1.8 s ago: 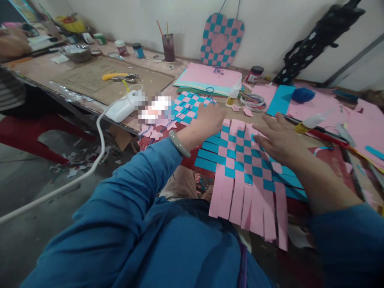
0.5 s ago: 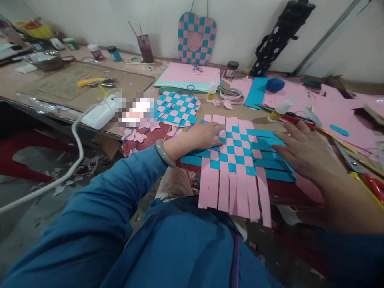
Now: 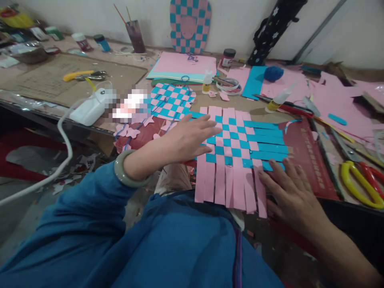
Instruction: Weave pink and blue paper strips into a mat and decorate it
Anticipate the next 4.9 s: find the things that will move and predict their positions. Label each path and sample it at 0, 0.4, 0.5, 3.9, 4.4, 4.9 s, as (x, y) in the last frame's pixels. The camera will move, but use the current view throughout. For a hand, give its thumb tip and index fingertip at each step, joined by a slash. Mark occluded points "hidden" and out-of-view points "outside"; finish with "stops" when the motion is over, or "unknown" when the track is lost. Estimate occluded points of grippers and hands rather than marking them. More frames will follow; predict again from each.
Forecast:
pink and blue woven paper mat with loose strip ends: (233, 145) (228, 144) (228, 145) (229, 136) (226, 135) (226, 138)
left hand: (209, 147)/(219, 133) (193, 179)/(211, 164) (196, 179)/(212, 165) (181, 147)/(172, 119) (185, 140)/(184, 119) (187, 152)/(192, 128)
right hand: (261, 193)/(261, 172) (262, 182)/(245, 172) (262, 182)/(246, 173) (255, 110)/(255, 117) (254, 113)/(255, 115) (280, 150)/(278, 137)

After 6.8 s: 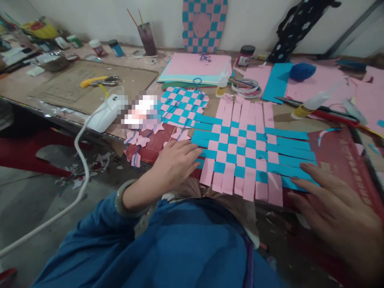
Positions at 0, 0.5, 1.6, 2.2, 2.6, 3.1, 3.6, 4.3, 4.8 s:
left hand: (200, 163)/(202, 153) (194, 150)/(195, 150) (206, 142)/(212, 141) (202, 168)/(205, 152) (212, 193)/(223, 174) (214, 180)/(228, 175) (218, 175)/(227, 172) (223, 176)/(231, 173) (228, 181)/(226, 158)
right hand: (293, 192)/(292, 181) (281, 190)/(276, 178) (270, 187)/(268, 178) (308, 189)/(314, 176) (312, 197)/(322, 177) (323, 196)/(328, 178) (332, 191)/(328, 183) (360, 182)/(354, 165) (309, 159)/(301, 138)

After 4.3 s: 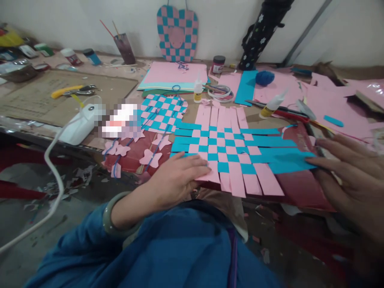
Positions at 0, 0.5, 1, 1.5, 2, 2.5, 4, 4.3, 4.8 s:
left hand: (201, 177)/(209, 172) (209, 180)/(206, 159) stops
right hand: (310, 168)/(302, 155) (272, 153)/(265, 135) (245, 144)/(240, 142) (247, 140)/(241, 139) (256, 135)/(251, 121) (256, 136)/(252, 120) (250, 130)/(240, 126) (205, 131)/(196, 115) (206, 126)/(196, 109)

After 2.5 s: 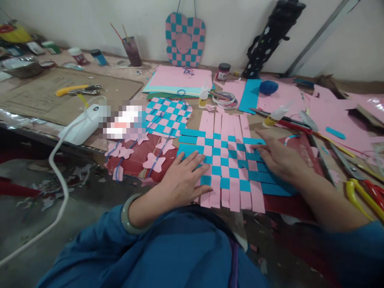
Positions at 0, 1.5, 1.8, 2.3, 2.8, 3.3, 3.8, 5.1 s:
right hand: (260, 145)/(256, 129) (257, 140)/(245, 134) (210, 137)/(201, 121) (210, 132)/(201, 115) (222, 135)/(217, 118) (233, 133)/(229, 118) (248, 134)/(244, 120) (251, 161)/(241, 145)

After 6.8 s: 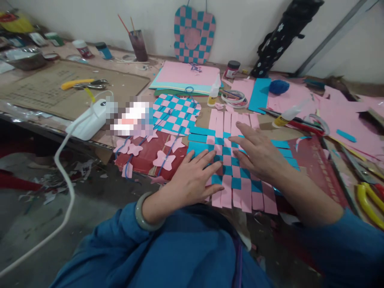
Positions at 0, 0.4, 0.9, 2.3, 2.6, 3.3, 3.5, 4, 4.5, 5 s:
left hand: (222, 187)/(221, 165) (221, 183)/(219, 159) (217, 181)/(215, 166) (221, 184)/(216, 166) stops
right hand: (235, 150)/(228, 141) (227, 151)/(215, 147) (224, 151)/(214, 148) (223, 136)/(213, 127) (234, 136)/(223, 129) (231, 140)/(222, 136) (231, 140)/(221, 138) (234, 144)/(223, 141) (232, 148)/(223, 145) (284, 193)/(280, 167)

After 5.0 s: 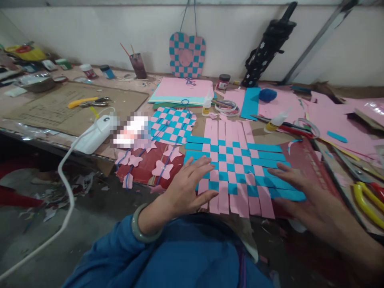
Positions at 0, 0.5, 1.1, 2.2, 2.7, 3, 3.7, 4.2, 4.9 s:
pink and blue woven paper mat with loose strip ends: (232, 166) (231, 166) (232, 153) (261, 82) (267, 83) (273, 84) (224, 155) stops
left hand: (217, 193)/(216, 168) (207, 207)/(215, 188) (215, 169)/(220, 168) (239, 51)/outside (202, 128)/(185, 100) (220, 178)/(216, 181) (206, 203)/(201, 206) (202, 200)/(197, 207) (199, 212)/(196, 218)
right hand: (278, 196)/(271, 171) (264, 208)/(265, 187) (272, 179)/(257, 173) (323, 27)/(310, 47) unknown

